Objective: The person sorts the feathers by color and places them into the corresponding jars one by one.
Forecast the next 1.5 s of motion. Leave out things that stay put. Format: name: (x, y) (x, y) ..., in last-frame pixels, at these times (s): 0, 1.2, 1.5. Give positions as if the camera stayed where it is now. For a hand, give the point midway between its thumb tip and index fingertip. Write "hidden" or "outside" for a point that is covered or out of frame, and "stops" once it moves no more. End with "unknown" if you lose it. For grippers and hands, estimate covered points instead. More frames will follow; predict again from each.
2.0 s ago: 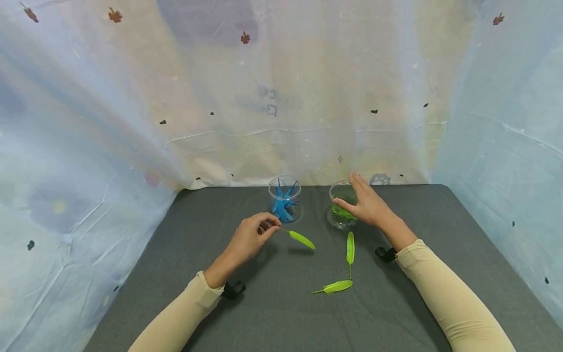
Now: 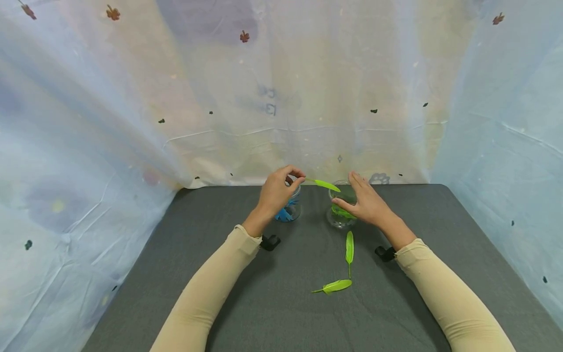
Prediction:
green feather: (325, 185) (343, 193) (345, 193)
left hand: (302, 178) (326, 183) (329, 183)

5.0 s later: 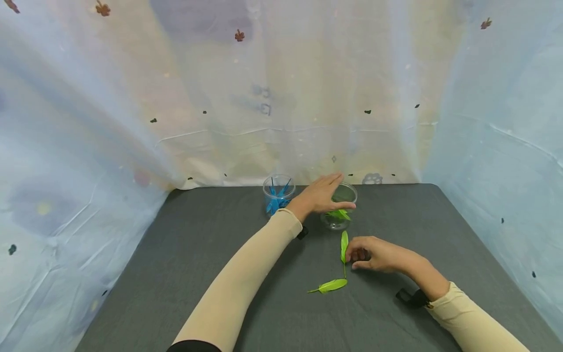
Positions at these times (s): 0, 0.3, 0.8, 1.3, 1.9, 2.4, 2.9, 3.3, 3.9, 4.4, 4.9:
green feather: (344, 248) (344, 248) (345, 246) (362, 245) (361, 262) (372, 240) (383, 219) (371, 205) (353, 184) (347, 189) (348, 195)
right hand: (347, 267) (343, 271) (342, 276) (344, 280) (346, 270) (352, 245) (360, 219) (364, 198) (358, 176) (347, 181) (347, 184)

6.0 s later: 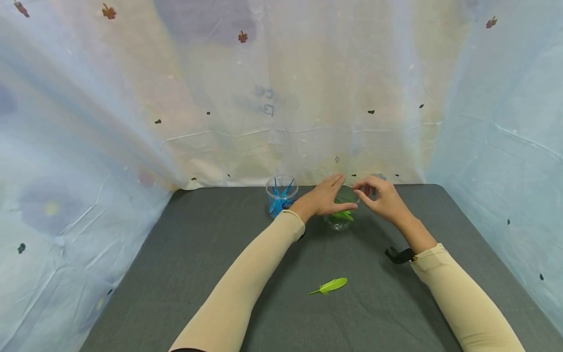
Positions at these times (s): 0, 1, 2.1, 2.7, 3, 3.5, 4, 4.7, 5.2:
green feather: (333, 286) (333, 286) (333, 286) (327, 286) (327, 287) (330, 284) (333, 268) (353, 249) (367, 236)
right hand: (352, 192) (341, 237) (316, 289) (310, 298) (313, 299) (316, 296) (319, 274) (346, 250) (362, 232)

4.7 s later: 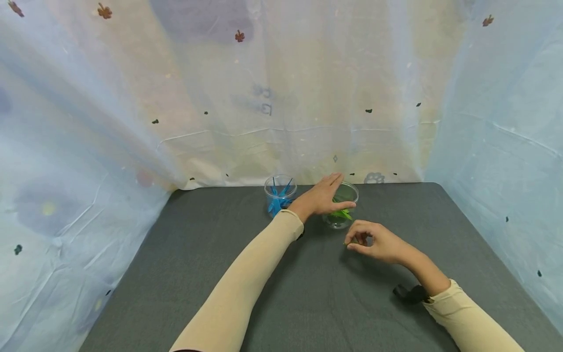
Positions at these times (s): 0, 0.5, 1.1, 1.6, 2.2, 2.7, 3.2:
green feather: (351, 247) (365, 235) (372, 207) (369, 188) (351, 187) (346, 192) hidden
right hand: (345, 249) (360, 231) (370, 203) (372, 183) (356, 181) (349, 184) unknown

